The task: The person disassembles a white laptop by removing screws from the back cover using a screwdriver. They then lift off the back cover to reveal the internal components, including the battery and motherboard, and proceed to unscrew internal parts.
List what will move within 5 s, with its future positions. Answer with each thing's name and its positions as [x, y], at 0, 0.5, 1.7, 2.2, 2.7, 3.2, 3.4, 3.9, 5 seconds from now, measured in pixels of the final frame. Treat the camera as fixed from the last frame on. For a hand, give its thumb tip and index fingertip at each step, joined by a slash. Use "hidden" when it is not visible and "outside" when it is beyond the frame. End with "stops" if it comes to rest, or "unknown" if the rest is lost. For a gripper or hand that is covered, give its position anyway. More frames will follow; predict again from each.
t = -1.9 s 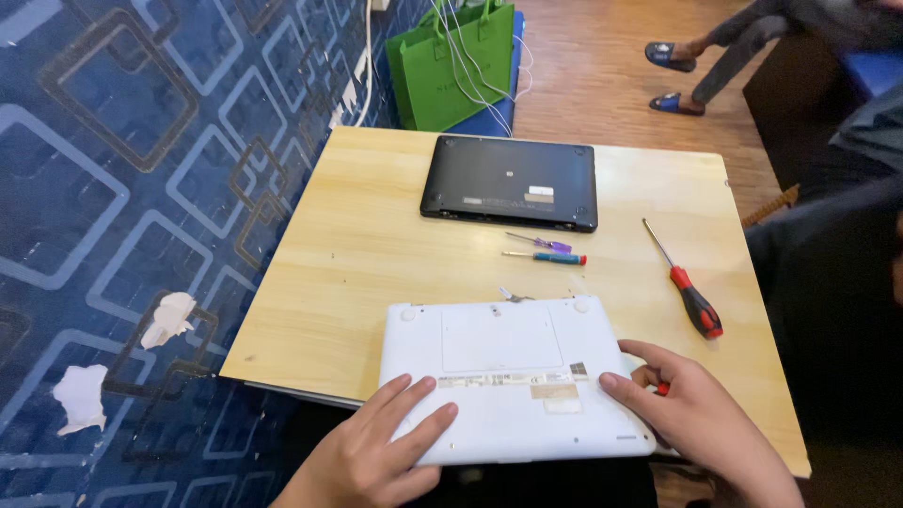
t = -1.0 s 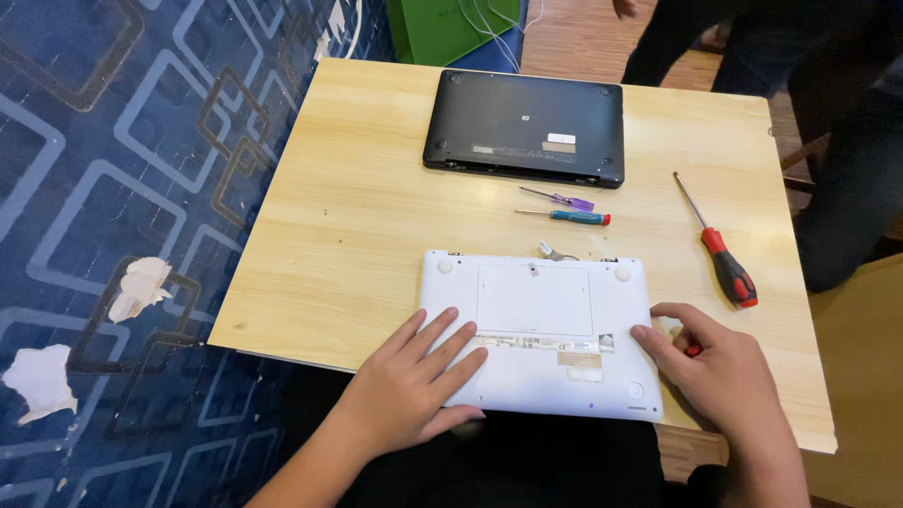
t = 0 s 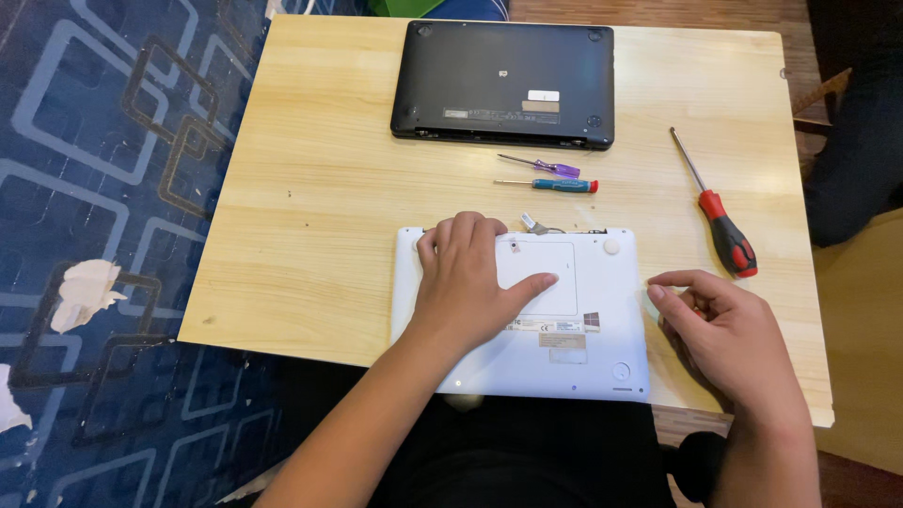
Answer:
small teal screwdriver with red cap: [689, 320] [690, 302] [525, 194] [543, 210] [523, 194] [511, 178] [523, 168] [516, 172] hidden
left hand: [552, 281]/[505, 237] [555, 259]/[513, 224] [474, 140]/[454, 162] [474, 141]/[447, 164] [472, 138]/[445, 161] [519, 213]/[536, 200] [527, 215]/[518, 199] [525, 237]/[534, 204] [526, 217]/[532, 185]
right hand: [654, 291]/[648, 297] [670, 292]/[676, 228] [528, 177]/[532, 167] [541, 221]/[577, 210] [513, 216]/[501, 176] [523, 188]/[494, 163] [522, 206]/[496, 183] [527, 192]/[510, 188] [510, 194]/[493, 179]

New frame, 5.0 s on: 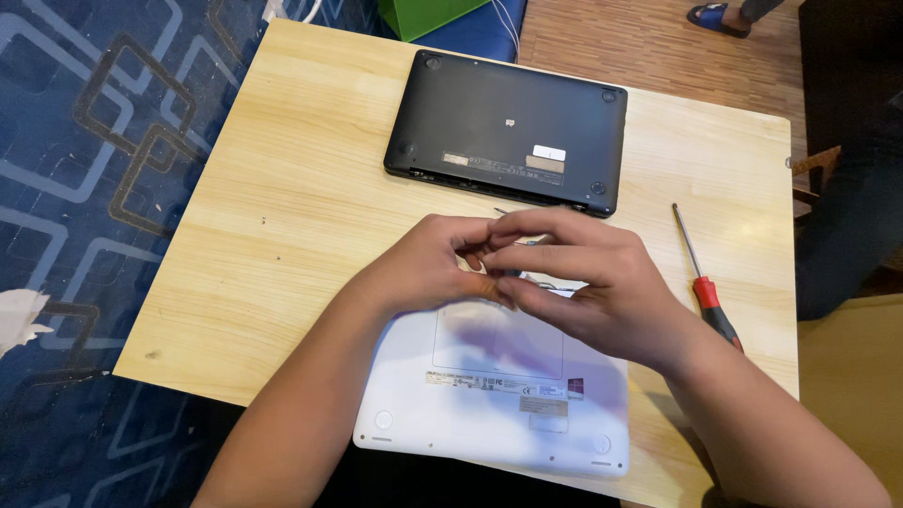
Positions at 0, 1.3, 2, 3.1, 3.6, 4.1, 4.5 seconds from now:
small teal screwdriver with red cap: hidden [498, 282] [506, 281] [561, 202] [557, 202] [562, 198] [564, 198]
white rectangular access cover: [499, 339] [499, 339] [499, 339] [518, 339] [518, 335] [516, 347] [525, 350]
left hand: [515, 297]/[525, 262] [504, 307]/[510, 291] [503, 310]/[508, 292] [509, 358]/[488, 310] [536, 359]/[495, 305] [550, 323]/[498, 298] [549, 311]/[502, 305]
right hand: [503, 286]/[486, 268] [497, 297]/[485, 267] [516, 279]/[488, 261] [551, 206]/[576, 158] [546, 211]/[563, 162] [549, 210]/[568, 162] [553, 208]/[570, 161]

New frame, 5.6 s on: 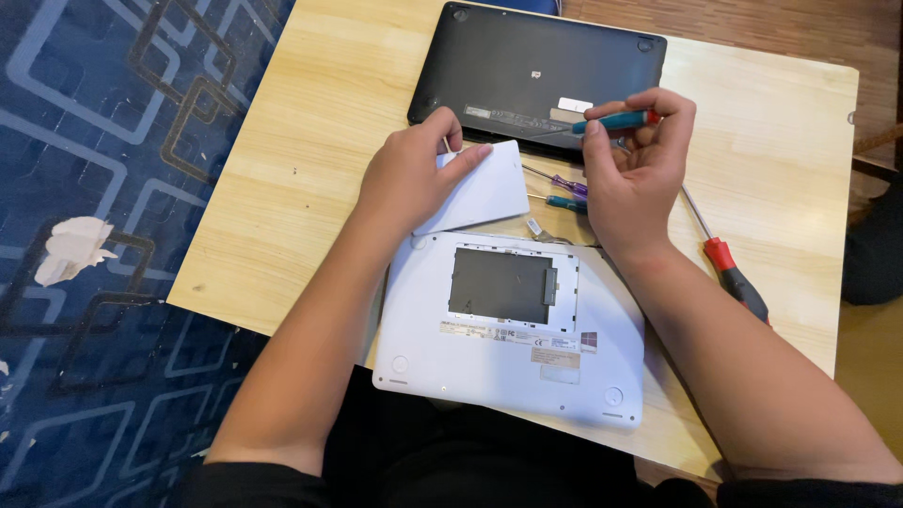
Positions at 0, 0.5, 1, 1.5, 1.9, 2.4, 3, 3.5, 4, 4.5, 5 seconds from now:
small teal screwdriver with red cap: [604, 124] [538, 169] [540, 161] stops
white rectangular access cover: [477, 189] [462, 176] stops
wooden drawer with silver front edge: hidden hidden [290, 404] [280, 430] [295, 379] [289, 342] hidden hidden hidden hidden hidden
smartphone in dark case: hidden hidden [305, 365] [251, 414] [458, 288] [742, 107] [749, 114] [740, 117] [740, 116] [752, 123] [760, 128]
left hand: [485, 148]/[450, 157] [265, 368]/[268, 354] [287, 401]/[296, 404] [278, 437]/[285, 433] [290, 379]/[304, 382] [266, 342]/[313, 345] [268, 331]/[308, 338] [269, 330]/[309, 333] [268, 332]/[309, 344] stops
right hand: [593, 124]/[630, 112] [539, 180]/[524, 162] [333, 507]/[311, 476] [279, 425]/[275, 424] [483, 340]/[482, 273] [792, 118]/[788, 97] [777, 132]/[795, 106] [760, 154]/[783, 106] [755, 153]/[782, 109] [767, 145]/[795, 126] [786, 136]/[805, 132]

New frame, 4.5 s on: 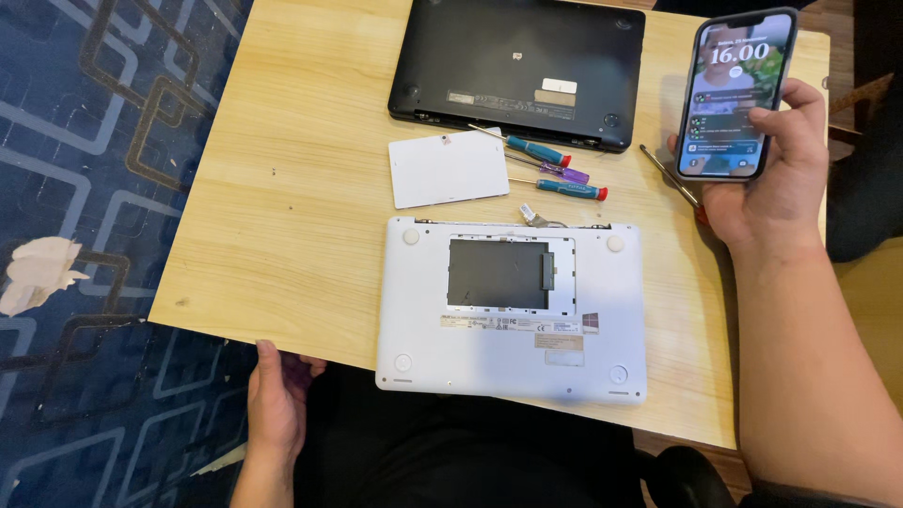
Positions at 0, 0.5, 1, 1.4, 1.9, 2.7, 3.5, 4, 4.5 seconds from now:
smartphone in dark case: [735, 96] [744, 100] [748, 106] [773, 91] [762, 113] stops
large red and black screwdriver: [700, 212] [700, 212] [700, 212] [700, 212] [700, 212] [700, 212] [687, 155] [680, 181] [664, 190]
left hand: [260, 342]/[306, 356] [260, 344]/[306, 354] [260, 343]/[309, 357] [261, 344]/[310, 342] [251, 374]/[223, 376] [434, 307]/[416, 256] [432, 280]/[421, 233] stops
right hand: [752, 117]/[778, 96] [771, 107]/[789, 101] [802, 86]/[750, 73] [836, 69]/[797, 65] [755, 115]/[773, 152] [524, 285]/[534, 265] [675, 155]/[682, 153] [676, 179]/[672, 175] [645, 189]/[638, 185]

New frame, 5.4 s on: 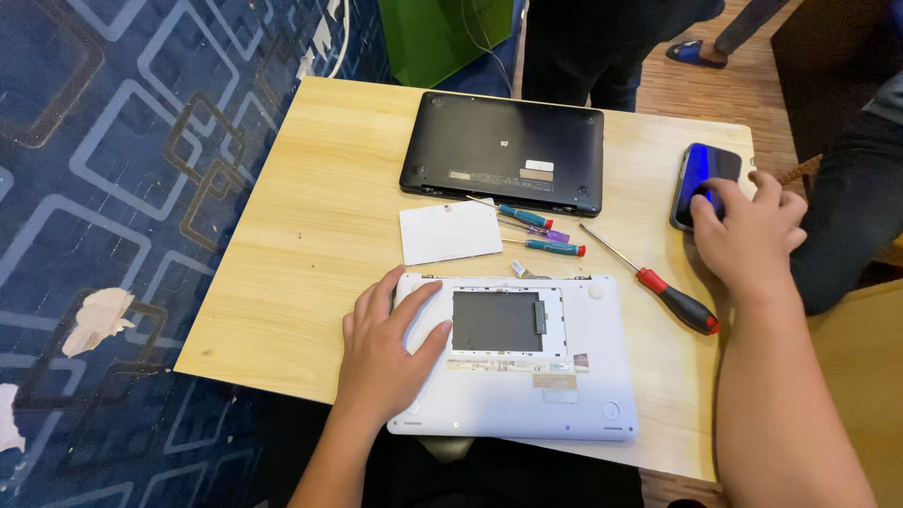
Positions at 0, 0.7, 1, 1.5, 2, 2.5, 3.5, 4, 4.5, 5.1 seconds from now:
small teal screwdriver with red cap: [515, 213] [515, 213] [515, 213] [515, 213] [515, 213] [515, 213] [515, 213] [515, 213] [509, 211] [555, 233]
left hand: [443, 326]/[440, 288] [445, 325]/[442, 290] [443, 327]/[441, 291] [443, 326]/[441, 292] [443, 325]/[441, 293] [452, 332]/[433, 282] [504, 451]/[489, 372] [375, 357]/[359, 322] [372, 321]/[352, 300] [371, 323]/[354, 304]
right hand: [702, 202]/[703, 186] [767, 194]/[731, 179] [753, 205]/[733, 176] [752, 191]/[756, 166] [735, 208]/[755, 151] [574, 279]/[567, 257] [586, 263]/[580, 254] [636, 247]/[642, 247] [534, 229]/[537, 214] [585, 220]/[588, 214]

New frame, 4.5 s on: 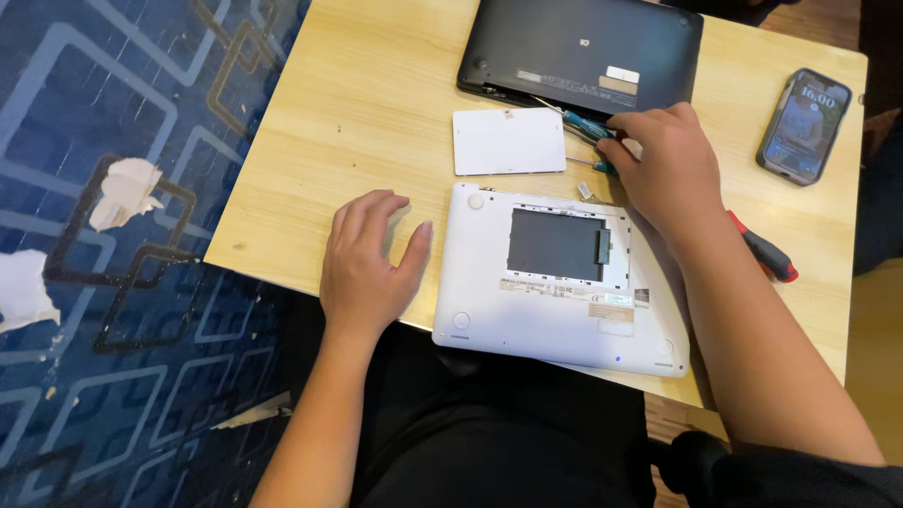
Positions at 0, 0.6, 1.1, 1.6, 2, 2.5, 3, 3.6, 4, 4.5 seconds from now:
small teal screwdriver with red cap: [581, 123] [661, 145] [569, 329] [530, 344] [474, 336] [444, 337] [441, 339] [438, 341] [433, 343] [428, 345]
left hand: [427, 228]/[405, 203] [428, 230]/[408, 207] [431, 236]/[409, 211] [426, 236]/[410, 215] [421, 237]/[405, 215] [419, 238]/[405, 217] [418, 240]/[404, 219] [418, 241]/[404, 219] [415, 247]/[412, 224] [453, 364]/[454, 360]
right hand: [609, 146]/[614, 129] [707, 132]/[711, 125] [604, 327]/[599, 305] [541, 362]/[516, 321] [480, 344]/[478, 344] [451, 352]/[441, 339] [454, 344]/[498, 334] [441, 363]/[469, 347] [454, 342]/[469, 350] [490, 351]/[439, 381]

